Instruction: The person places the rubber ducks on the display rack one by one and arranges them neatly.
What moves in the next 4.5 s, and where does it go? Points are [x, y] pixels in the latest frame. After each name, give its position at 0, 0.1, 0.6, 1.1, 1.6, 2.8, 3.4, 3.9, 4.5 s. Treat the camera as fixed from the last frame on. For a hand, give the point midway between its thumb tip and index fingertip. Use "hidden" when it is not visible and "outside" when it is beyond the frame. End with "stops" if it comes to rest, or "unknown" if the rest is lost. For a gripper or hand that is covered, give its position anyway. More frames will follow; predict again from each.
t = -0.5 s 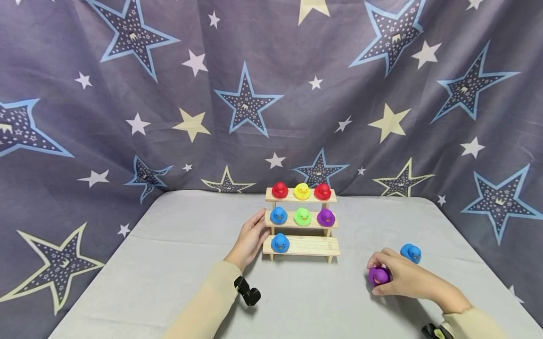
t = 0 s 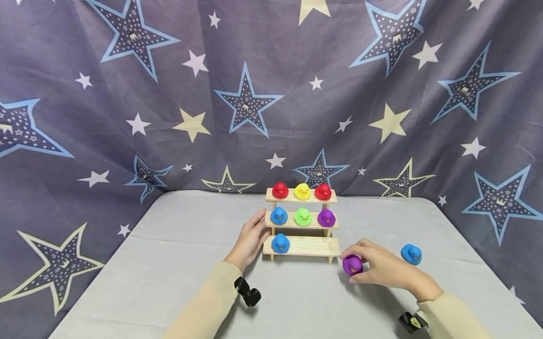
purple rubber duck: [353, 266] [347, 264] [328, 254] [313, 248] [305, 246] stops
right hand: [339, 268] [334, 267] [316, 259] [303, 251] [296, 248] [298, 245] [314, 248] [339, 244] [375, 240]

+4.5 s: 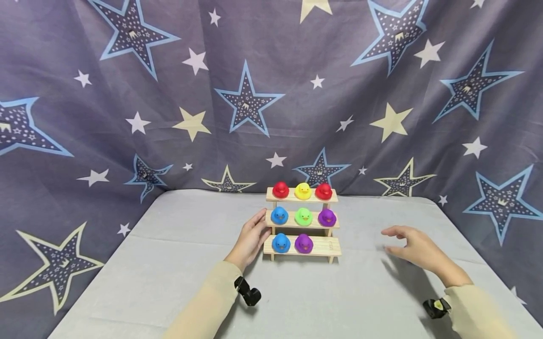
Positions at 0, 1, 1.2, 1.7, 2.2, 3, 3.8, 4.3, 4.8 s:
blue rubber duck: hidden [411, 251] [411, 251] [411, 251] [410, 252] [397, 245] [356, 244] [337, 247] hidden
right hand: [376, 240] [394, 250] [395, 251] [398, 251] [397, 251] [382, 244] [344, 243] [326, 246] unknown

